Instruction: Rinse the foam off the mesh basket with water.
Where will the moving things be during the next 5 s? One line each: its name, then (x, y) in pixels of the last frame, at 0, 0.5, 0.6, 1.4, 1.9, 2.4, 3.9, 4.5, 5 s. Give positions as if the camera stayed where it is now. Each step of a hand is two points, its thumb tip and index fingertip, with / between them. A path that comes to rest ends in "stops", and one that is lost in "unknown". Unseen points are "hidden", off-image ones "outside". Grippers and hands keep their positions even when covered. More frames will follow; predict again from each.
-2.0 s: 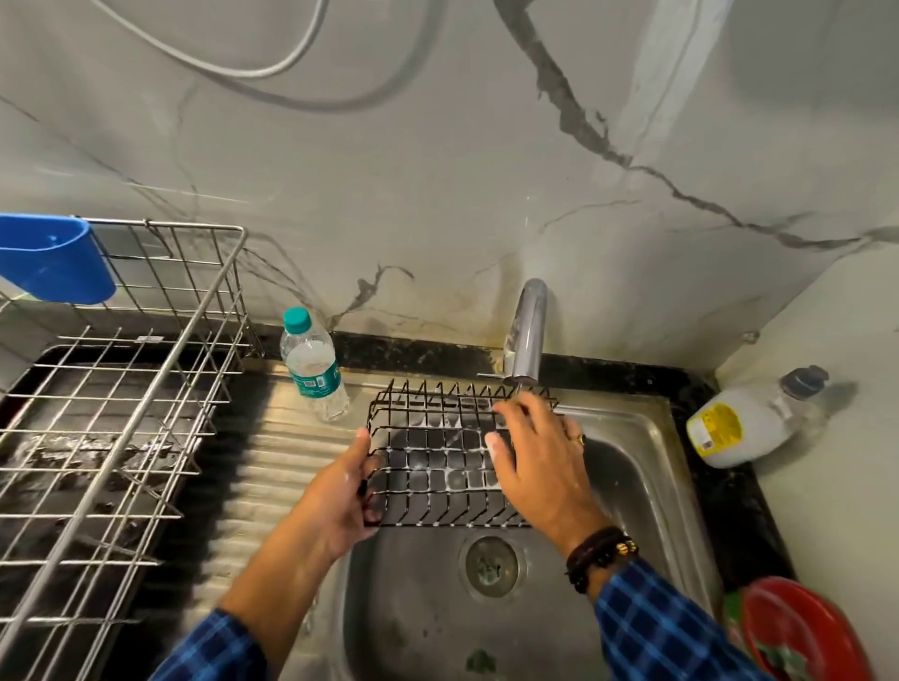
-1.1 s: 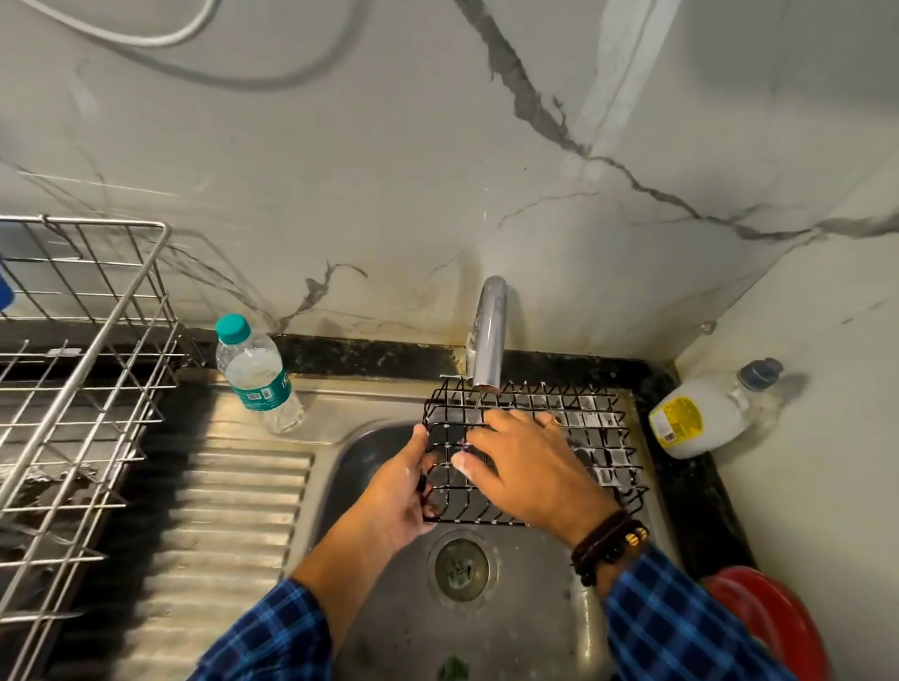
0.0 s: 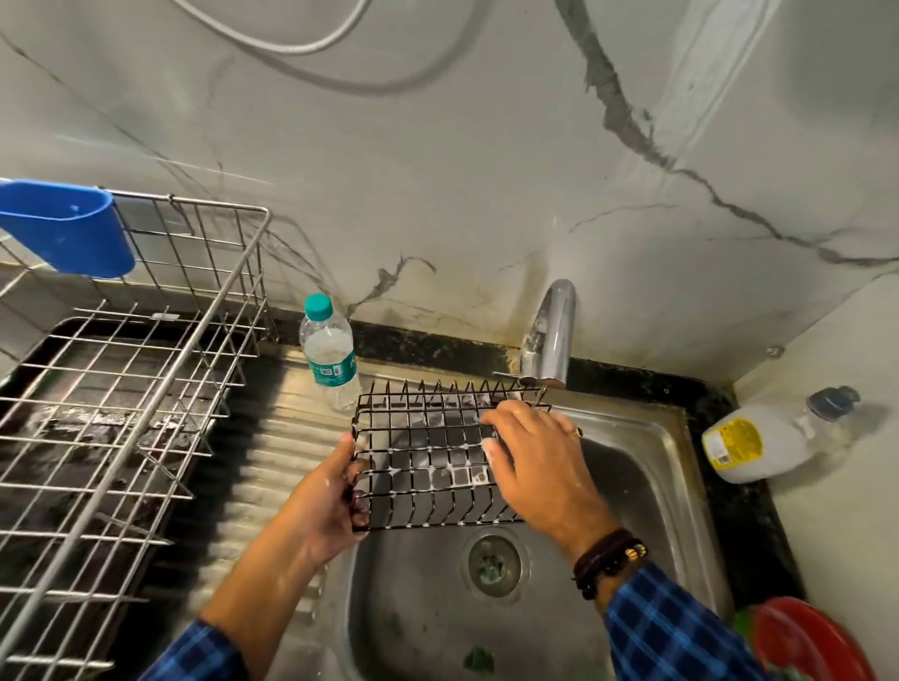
black wire mesh basket: (449, 456) (468, 459) (471, 468) (504, 467) (522, 435) (535, 422) (442, 445) (469, 445) (443, 441)
left hand: (355, 434)/(375, 472) (379, 430)/(401, 478) (380, 437)/(390, 488) (410, 436)/(437, 459) (423, 411)/(420, 441) (435, 396)/(425, 426) (351, 421)/(348, 449) (381, 420)/(386, 454) (363, 427)/(361, 459)
right hand: (491, 439)/(484, 418) (504, 441)/(494, 421) (510, 437)/(503, 425) (460, 441)/(482, 384) (534, 410)/(543, 379) (506, 444)/(512, 393) (487, 454)/(478, 423) (413, 491)/(419, 417) (514, 421)/(531, 383)

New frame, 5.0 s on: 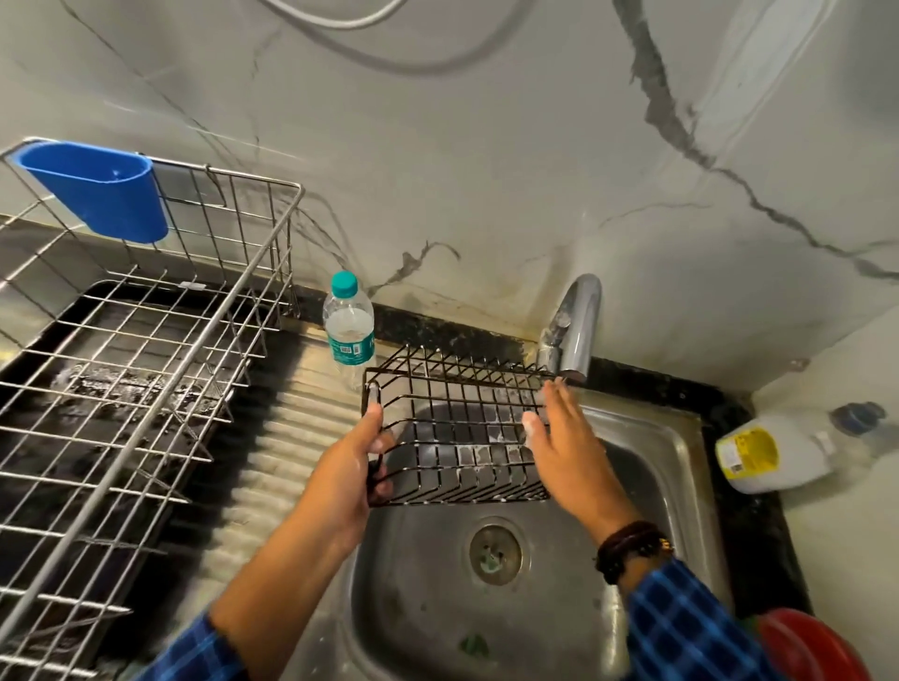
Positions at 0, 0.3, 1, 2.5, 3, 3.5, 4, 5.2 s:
black wire mesh basket: (458, 425) (439, 433) (461, 416) (530, 481) (512, 479) (509, 454) (490, 474) (514, 484)
left hand: (381, 405)/(377, 435) (377, 394)/(388, 431) (408, 348)/(429, 371) (443, 419)/(460, 432) (428, 426)/(439, 434) (418, 409)/(432, 417) (394, 434)/(406, 440) (426, 441)/(439, 448)
right hand: (528, 412)/(548, 376) (499, 406)/(527, 393) (532, 404)/(517, 406) (531, 401)/(515, 393) (513, 413)/(501, 396) (559, 434)/(551, 419) (544, 442)/(543, 443) (495, 415)/(490, 390)

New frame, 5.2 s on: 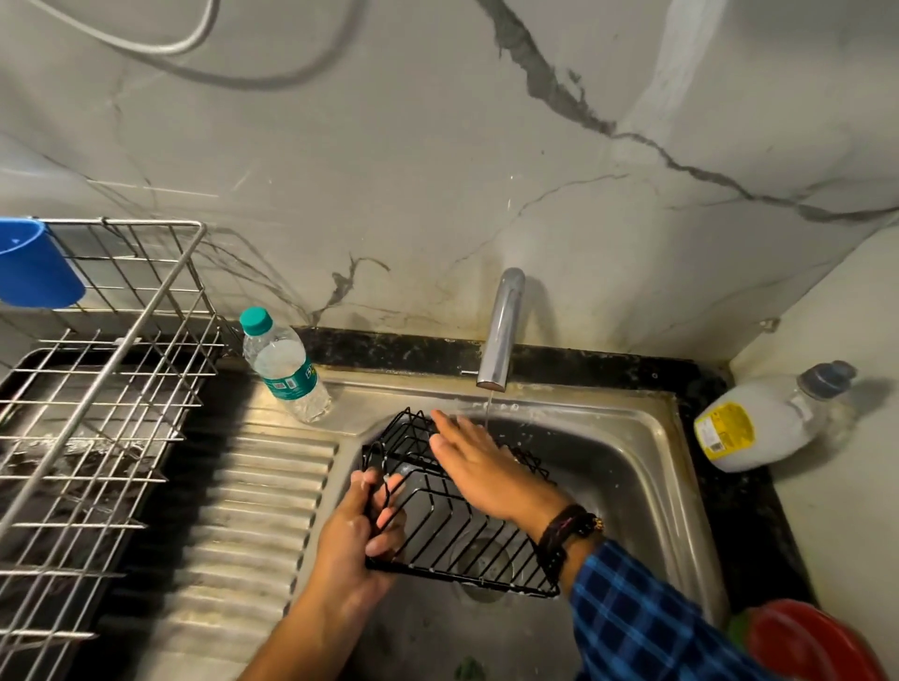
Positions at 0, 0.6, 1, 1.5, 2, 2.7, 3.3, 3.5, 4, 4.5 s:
black wire mesh basket: (464, 506) (470, 504) (485, 471) (469, 475) (463, 474) (540, 447) (494, 466) (504, 509) (481, 496) (476, 465)
left hand: (367, 472)/(375, 480) (453, 388)/(481, 412) (462, 398)/(483, 426) (451, 406)/(470, 436) (403, 404)/(426, 420) (432, 439)/(438, 427) (410, 468)/(407, 460) (396, 480)/(391, 474) (347, 459)/(384, 472) (367, 410)/(386, 433)
right hand: (434, 434)/(435, 405) (472, 395)/(462, 385) (510, 484)/(491, 442) (469, 550)/(474, 470) (496, 513)/(517, 459) (461, 407)/(455, 377) (566, 412)/(582, 401) (579, 430)/(575, 460) (556, 441)/(565, 418) (542, 378)/(550, 350)

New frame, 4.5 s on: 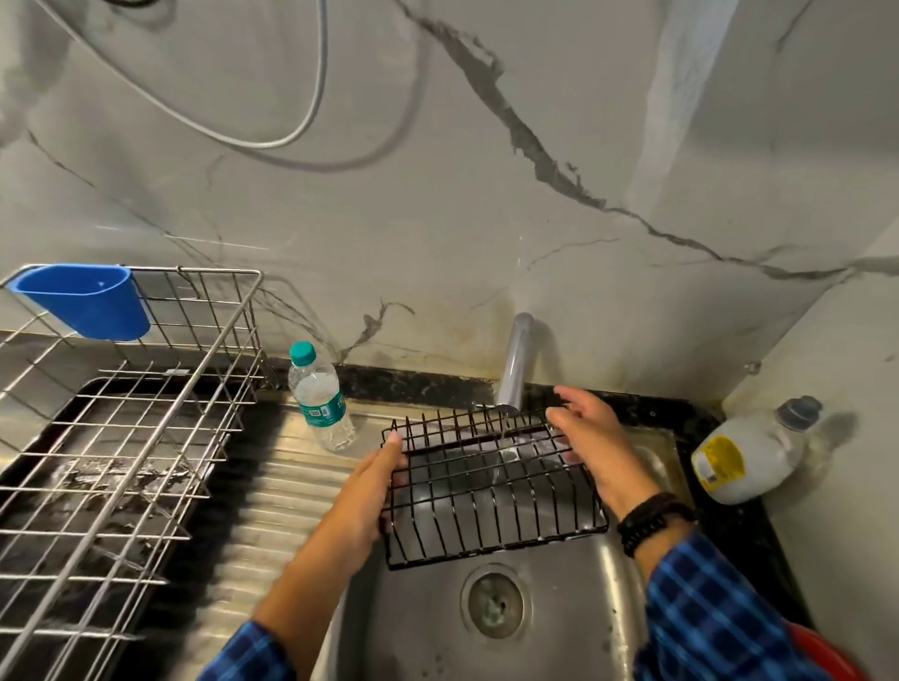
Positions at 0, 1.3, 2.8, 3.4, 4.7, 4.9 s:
black wire mesh basket: (492, 486) (483, 480) (468, 499) (483, 502) (490, 508) (495, 504)
left hand: (397, 432)/(412, 455) (392, 423)/(405, 443) (357, 486)/(398, 519) (399, 552)/(401, 538) (469, 416)/(470, 440) (464, 416)/(472, 436)
right hand: (550, 408)/(556, 385) (458, 508)/(481, 450) (515, 441)/(548, 438) (508, 431)/(538, 455) (518, 477)/(521, 448) (508, 472)/(515, 436)

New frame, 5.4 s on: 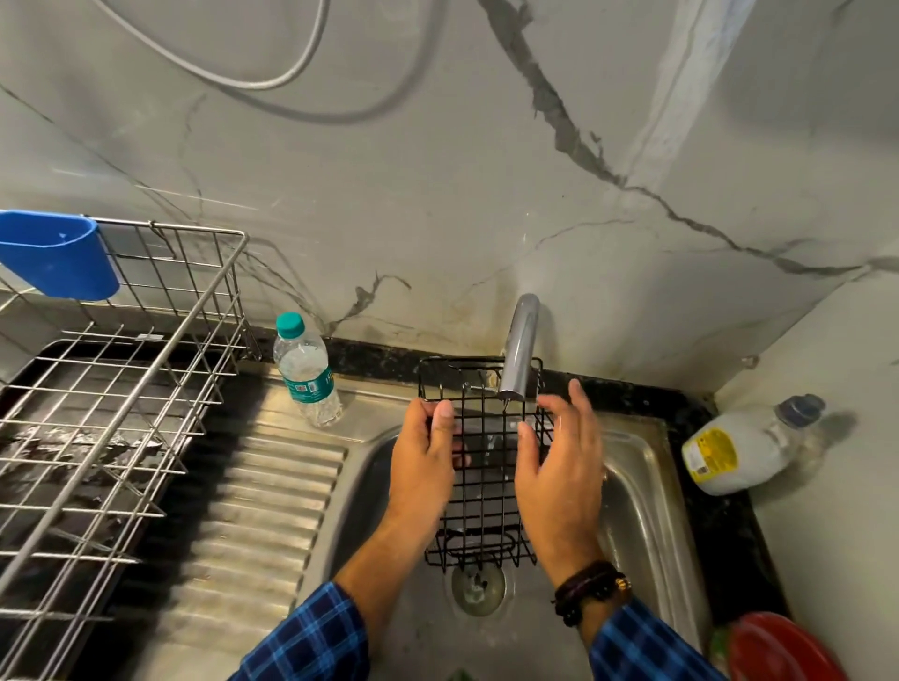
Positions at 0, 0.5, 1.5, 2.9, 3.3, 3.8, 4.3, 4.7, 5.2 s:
black wire mesh basket: (482, 463) (487, 472) (482, 473) (488, 460) (500, 441) (533, 414) (536, 403) (544, 394) (559, 385)
left hand: (445, 403)/(459, 416) (445, 426)/(466, 441) (401, 388)/(431, 441) (412, 455)/(407, 422) (406, 415)/(402, 358) (434, 407)/(444, 368) (427, 412)/(427, 394) (441, 397)/(448, 381) (454, 387)/(454, 373)
right hand: (521, 425)/(541, 395) (549, 391)/(546, 391) (543, 389)/(535, 436) (534, 475)/(540, 497) (451, 515)/(463, 469) (467, 450)/(510, 423) (477, 465)/(484, 422) (440, 482)/(485, 440) (513, 465)/(561, 437)

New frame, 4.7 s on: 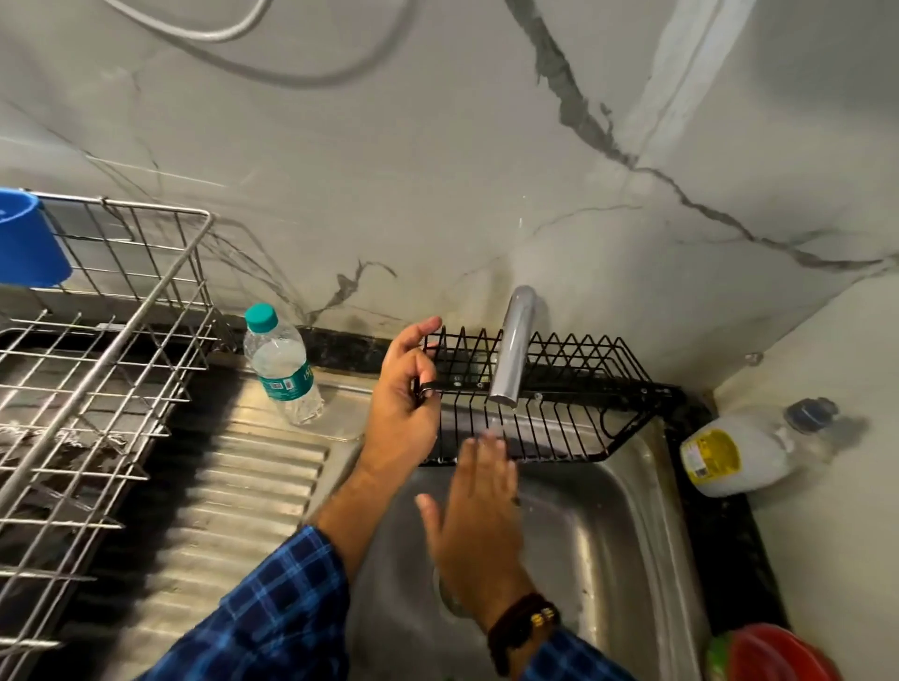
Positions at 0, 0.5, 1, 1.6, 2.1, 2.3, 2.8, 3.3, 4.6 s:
black wire mesh basket: (541, 397) (557, 388) (568, 379) (556, 384) (532, 387) (521, 390) (390, 481) (388, 444) (459, 471)
left hand: (428, 398)/(435, 383) (442, 388)/(442, 374) (450, 385)/(442, 375) (443, 382)/(435, 370) (425, 389)/(422, 372) (412, 391)/(407, 376) (323, 420)/(340, 405) (318, 397)/(342, 387) (372, 486)/(359, 429)
right hand: (427, 488)/(476, 442) (505, 470)/(556, 438) (524, 486)/(559, 436) (436, 542)/(440, 496) (484, 522)/(487, 484) (527, 464)/(560, 421) (507, 507)/(494, 449) (521, 478)/(495, 421) (570, 420)/(554, 456)

